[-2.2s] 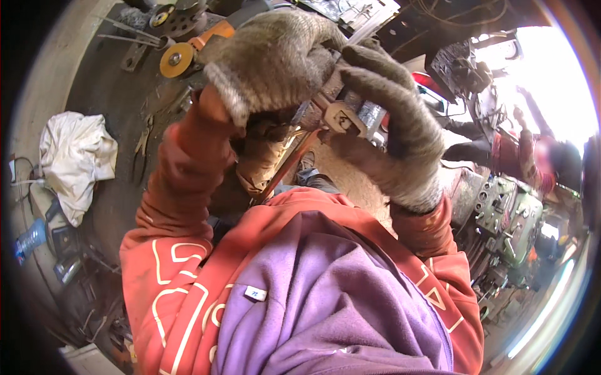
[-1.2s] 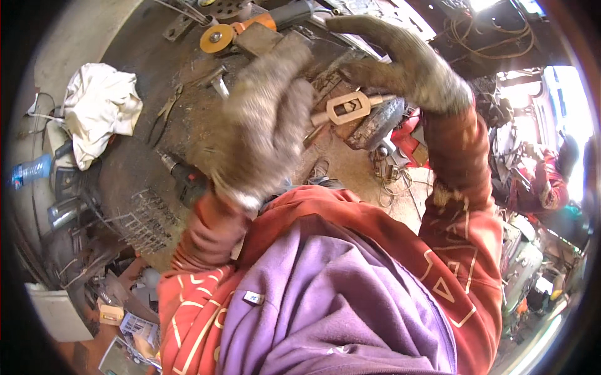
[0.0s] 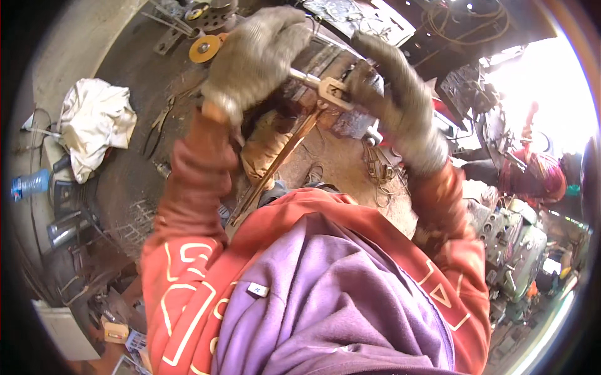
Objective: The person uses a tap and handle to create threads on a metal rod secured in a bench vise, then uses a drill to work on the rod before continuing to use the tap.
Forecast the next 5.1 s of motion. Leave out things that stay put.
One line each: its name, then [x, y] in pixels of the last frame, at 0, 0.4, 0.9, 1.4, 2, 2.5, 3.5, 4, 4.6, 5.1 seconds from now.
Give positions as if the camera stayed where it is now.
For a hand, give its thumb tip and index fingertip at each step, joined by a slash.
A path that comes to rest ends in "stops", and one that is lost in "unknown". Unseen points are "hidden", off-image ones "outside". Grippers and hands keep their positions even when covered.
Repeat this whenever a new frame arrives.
steel tap wrench with tap: [335, 93] [332, 92] [327, 92] [351, 68] [341, 82] [334, 96] [331, 93] [331, 92] [331, 91] [322, 96]
left hand: [304, 32]/[306, 20] [343, 43]/[341, 25] [314, 97]/[296, 71] [382, 33]/[390, 25] [337, 105]/[330, 76] [345, 22]/[354, 16] [291, 47]/[290, 34] [371, 27]/[361, 23] [290, 86]/[282, 72] [383, 37]/[386, 28]
right hand: [345, 89]/[345, 45] [240, 105]/[247, 35] [305, 55]/[285, 31] [243, 124]/[236, 83] [285, 43]/[264, 14] [318, 115]/[347, 54] [333, 70]/[326, 29] [231, 104]/[226, 33] [307, 57]/[291, 28] [193, 178]/[195, 72]

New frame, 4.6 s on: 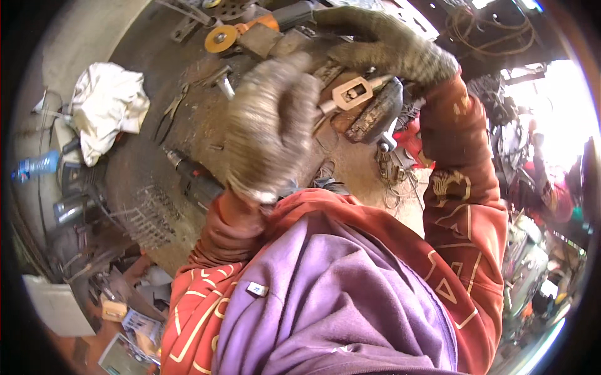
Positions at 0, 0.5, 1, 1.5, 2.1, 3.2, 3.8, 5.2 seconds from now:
steel tap wrench with tap: [352, 94] [342, 99] [349, 96] [356, 92] [359, 94] [346, 95] [356, 93] [317, 109]
left hand: [310, 85]/[302, 68] [410, 42]/[413, 32] [331, 105]/[315, 75] [409, 52]/[409, 34] [322, 102]/[317, 85] [320, 104]/[313, 92] [423, 52]/[430, 44] [343, 33]/[353, 32]
right hand: [330, 56]/[315, 22] [202, 175]/[209, 67] [322, 60]/[308, 29] [209, 225]/[209, 91] [323, 54]/[307, 31] [335, 47]/[319, 19] [194, 144]/[209, 68] [263, 61]/[273, 6]

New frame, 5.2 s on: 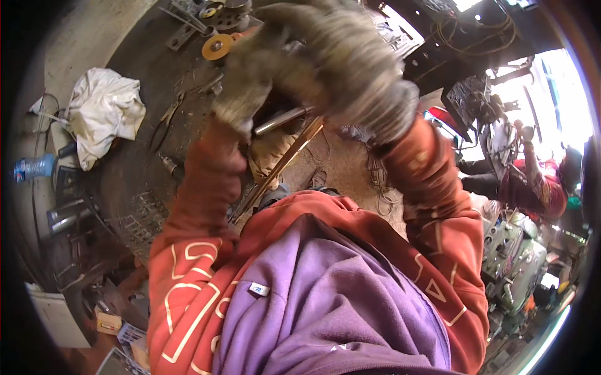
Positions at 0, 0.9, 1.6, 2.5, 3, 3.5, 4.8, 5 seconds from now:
steel tap wrench with tap: [308, 109] [353, 90] [346, 96] [342, 86] [347, 95] [334, 93] [318, 90] [326, 93]
left hand: [330, 37]/[339, 36] [448, 80]/[441, 79] [300, 27]/[315, 27] [372, 24]/[376, 19] [292, 66]/[305, 53] [423, 69]/[411, 66] [372, 179]/[373, 168] [361, 181]/[382, 161]
right hand: [257, 64]/[266, 12] [201, 155]/[213, 99] [359, 97]/[366, 43] [260, 193]/[260, 119] [347, 62]/[335, 41] [196, 204]/[182, 98] [329, 130]/[369, 89] [331, 130]/[389, 85]

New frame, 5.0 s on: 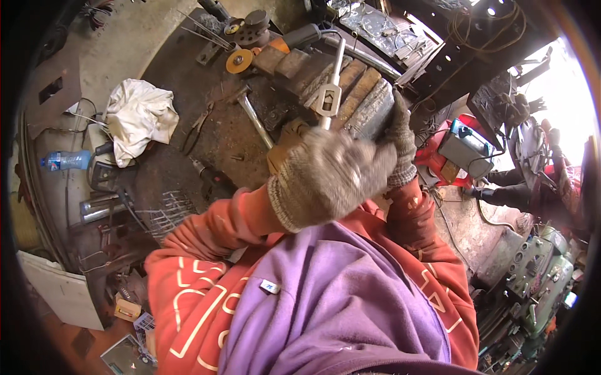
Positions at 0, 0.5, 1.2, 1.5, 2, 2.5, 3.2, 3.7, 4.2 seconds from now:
steel tap wrench with tap: [328, 99] [325, 108] [335, 93] [332, 102] [339, 100] [332, 96] [327, 95] [325, 103] [306, 104]
left hand: [365, 182]/[383, 162] [311, 52]/[320, 48] [402, 169]/[404, 161] [354, 174]/[375, 151] [399, 51]/[391, 52] [392, 177]/[388, 174] [370, 28]/[368, 19] [335, 241]/[340, 233] [285, 138]/[278, 120]
right hand: [345, 136]/[396, 88] [346, 144]/[390, 95] [350, 140]/[394, 92] [351, 133]/[396, 88] [349, 139]/[392, 95] [348, 130]/[385, 89] [345, 137]/[390, 91] [344, 134]/[391, 90] [333, 142]/[380, 87]

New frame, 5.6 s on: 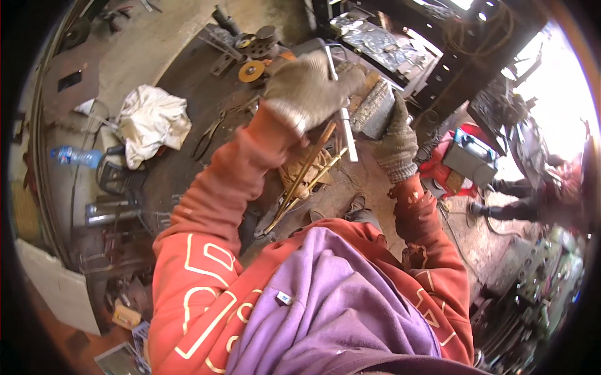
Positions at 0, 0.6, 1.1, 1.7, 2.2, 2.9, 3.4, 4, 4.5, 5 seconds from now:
steel tap wrench with tap: [340, 101] [334, 100] [322, 104] [323, 107] [327, 102] [334, 94] [331, 84] [344, 89] [325, 98] [320, 99]
left hand: [362, 77]/[330, 81] [330, 86]/[303, 92] [306, 124]/[268, 128] [333, 93]/[312, 98] [394, 96]/[358, 90] [354, 176]/[356, 156] [410, 161]/[376, 150] [362, 84]/[377, 66] [329, 128]/[298, 134] [308, 115]/[301, 95]
right hand: [353, 136]/[399, 89] [346, 139]/[393, 92] [342, 149]/[380, 96] [346, 143]/[387, 95] [346, 140]/[391, 93] [349, 138]/[388, 89] [350, 136]/[385, 90] [344, 137]/[386, 90] [343, 137]/[386, 89] [338, 138]/[383, 88]

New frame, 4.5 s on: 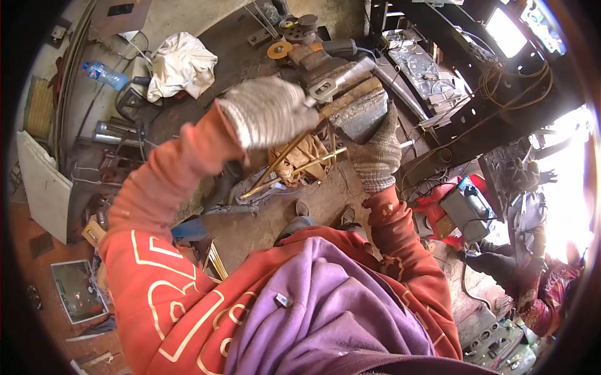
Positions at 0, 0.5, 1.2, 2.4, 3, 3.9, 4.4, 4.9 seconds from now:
steel tap wrench with tap: [324, 90] [318, 90] hidden hidden [333, 86] [318, 96] [318, 79] [333, 87]
left hand: [318, 118]/[290, 115] [301, 100]/[304, 82] [353, 117]/[365, 96] [366, 101]/[372, 89] [317, 120]/[301, 136] [353, 87]/[367, 68] [325, 219]/[347, 195] [322, 96]/[345, 77]
right hand: [335, 134]/[393, 103] [331, 133]/[390, 102] [340, 128]/[398, 103] [338, 129]/[397, 100] [341, 133]/[397, 107] [302, 135]/[316, 104] [301, 135]/[307, 101] [303, 125]/[317, 95]

